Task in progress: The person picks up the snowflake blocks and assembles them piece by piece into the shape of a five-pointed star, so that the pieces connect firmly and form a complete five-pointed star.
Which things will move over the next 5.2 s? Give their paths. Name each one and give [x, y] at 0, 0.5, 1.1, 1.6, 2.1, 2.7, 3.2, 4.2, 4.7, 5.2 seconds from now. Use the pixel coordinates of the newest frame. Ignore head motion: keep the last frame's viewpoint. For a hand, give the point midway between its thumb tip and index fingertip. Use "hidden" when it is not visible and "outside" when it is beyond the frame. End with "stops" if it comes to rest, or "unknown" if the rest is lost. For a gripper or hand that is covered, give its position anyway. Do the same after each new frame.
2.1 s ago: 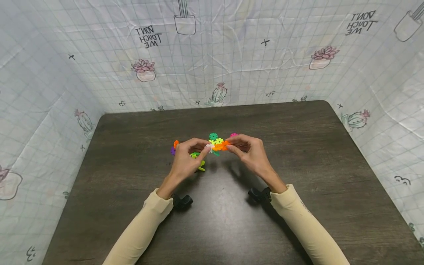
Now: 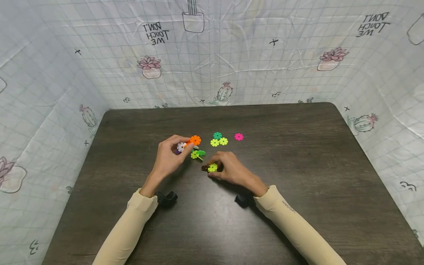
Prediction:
orange, white and green snowflake block assembly: [189, 144] [196, 146] [202, 150] [207, 152] [208, 155] [210, 158] [212, 158] [210, 158] [209, 170] [208, 167]
yellow and brown snowflake block cluster: [210, 168] [222, 153] [225, 144] [226, 145] [225, 146] [223, 147] [223, 147] [221, 146] [214, 156] [208, 154]
left hand: [201, 143] [207, 145] [214, 149] [218, 151] [220, 153] [222, 157] [222, 158] [220, 154] [219, 152] [213, 149]
right hand: [214, 170] [224, 155] [231, 145] [231, 144] [229, 145] [228, 148] [227, 149] [230, 149] [224, 157] [235, 144]

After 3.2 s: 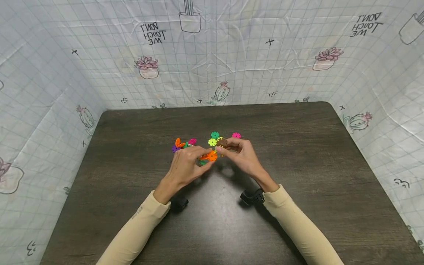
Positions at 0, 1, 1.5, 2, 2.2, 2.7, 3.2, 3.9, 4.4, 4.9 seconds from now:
orange, white and green snowflake block assembly: [209, 157] [207, 157] [207, 169] [206, 166] [204, 166] [203, 165] [206, 163] [213, 160] [216, 160] [218, 161]
yellow and brown snowflake block cluster: [221, 146] [218, 145] [212, 155] [206, 153] [203, 152] [201, 150] [202, 149] [206, 149] [211, 149] [212, 151]
pink snowflake block: [237, 135] [237, 135] [237, 135] [236, 135] [235, 135] [235, 136] [238, 141] [229, 145] [225, 147] [223, 149]
left hand: [220, 157] [217, 153] [216, 151] [211, 148] [208, 146] [206, 144] [207, 144] [210, 146] [213, 147] [215, 148]
right hand: [224, 148] [227, 148] [222, 156] [232, 143] [241, 137] [242, 136] [245, 141] [237, 145] [233, 148] [232, 149]

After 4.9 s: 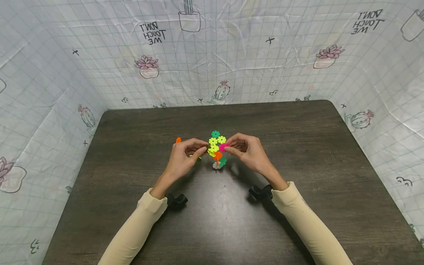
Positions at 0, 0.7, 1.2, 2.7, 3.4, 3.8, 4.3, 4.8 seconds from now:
orange, white and green snowflake block assembly: [218, 160] [220, 160] [219, 162] [200, 159] [176, 150] [175, 153] [181, 156] [194, 157]
yellow and brown snowflake block cluster: [213, 150] [214, 151] [214, 152] [188, 149] [165, 139] [167, 141] [174, 142] [188, 143]
pink snowflake block: [223, 148] [223, 149] [222, 150] [194, 143] [173, 134] [176, 137] [183, 139] [198, 141]
yellow and light green snowflake block cluster: [197, 157] [197, 157] [197, 157] hidden [194, 151] [203, 153] [212, 147] [221, 137]
left hand: [216, 147] [217, 148] [218, 149] [198, 147] [177, 136] [180, 137] [187, 140] [201, 141]
right hand: [232, 148] [231, 149] [230, 151] [220, 143] [202, 152] [209, 156] [218, 149] [227, 143]

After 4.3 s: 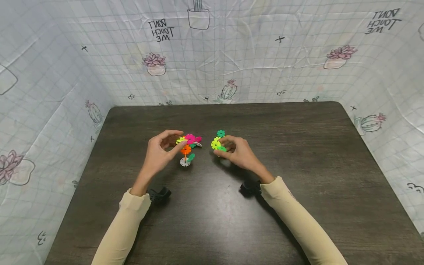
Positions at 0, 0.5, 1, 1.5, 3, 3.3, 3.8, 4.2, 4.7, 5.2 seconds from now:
orange, white and green snowflake block assembly: [187, 155] [200, 156] [208, 158] [211, 158] [215, 158] [216, 158] [223, 157] [227, 160] stops
yellow and brown snowflake block cluster: [180, 141] [194, 142] [203, 144] [207, 146] [208, 156] [209, 157] [213, 157] [214, 158] stops
pink snowflake block: [189, 138] [204, 140] [212, 143] [217, 145] [215, 152] [215, 152] [217, 150] [216, 152] [215, 155] [214, 155]
yellow and light green snowflake block cluster: [218, 146] [228, 137] [230, 135] [231, 135] [224, 142] [224, 142] [222, 143] [220, 144] [219, 146] [218, 148]
left hand: [193, 139] [207, 140] [216, 143] [220, 145] [222, 149] [223, 149] [223, 149] [221, 144] [223, 146] [222, 147]
right hand: [224, 148] [233, 143] [235, 140] [235, 140] [228, 148] [228, 148] [231, 145] [230, 146] stops

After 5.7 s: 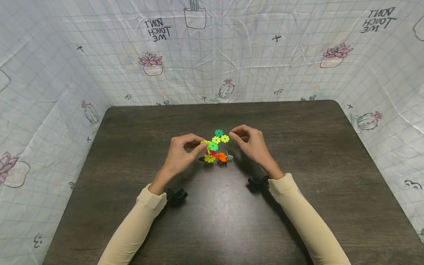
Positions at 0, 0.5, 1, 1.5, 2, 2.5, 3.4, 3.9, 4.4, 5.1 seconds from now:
yellow and light green snowflake block cluster: [211, 146] [205, 144] [200, 143] [202, 143] [206, 143] [207, 143] [209, 146] stops
yellow snowflake block: [225, 138] [225, 139] [226, 141] [226, 144] [222, 143] stops
left hand: [216, 145] [209, 143] [206, 142] [206, 142] [210, 142] [211, 142] [213, 146] [213, 148] [214, 149] [215, 145]
right hand: [236, 135] [234, 137] [234, 141] [233, 143] [230, 144] [228, 147] [228, 147] [227, 149] [227, 150] [230, 146]

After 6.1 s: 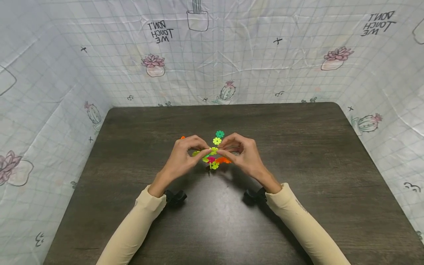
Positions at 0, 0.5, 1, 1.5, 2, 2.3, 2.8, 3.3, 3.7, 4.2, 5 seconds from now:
orange, white and green snowflake block assembly: [224, 160] [208, 158] [203, 162] [203, 163] [208, 164] [211, 164] [218, 163] [224, 162] [224, 161] [225, 161] [221, 162]
yellow and brown snowflake block cluster: [214, 165] [195, 165] [190, 169] [190, 170] [195, 171] [199, 171] [205, 169] [211, 169] stops
pink snowflake block: [211, 159] [192, 160] [187, 162] [188, 164] [192, 165] [195, 165] [201, 163] [207, 161] stops
yellow and light green snowflake block cluster: [203, 157] [183, 158] [179, 160] [179, 160] [183, 160] [187, 161] [193, 158] [199, 158] [201, 158] [198, 157] [197, 158]
yellow snowflake block: [213, 151] [193, 151] [186, 153] [187, 153] [192, 154] [195, 154] [202, 152] [209, 152] [211, 153] stops
green, pink and white snowflake block cluster: [196, 141] [196, 141] [193, 143] [195, 141] [207, 140] [213, 136] [219, 133] [218, 140] [218, 142] [219, 143] [219, 146]
left hand: [218, 152] [199, 152] [192, 152] [192, 152] [197, 154] [200, 153] [208, 152] [215, 152] [217, 152] stops
right hand: [227, 149] [221, 136] [202, 138] [202, 144] [213, 143] [217, 140] [225, 138] [223, 144] [223, 146] [224, 146] [223, 151]

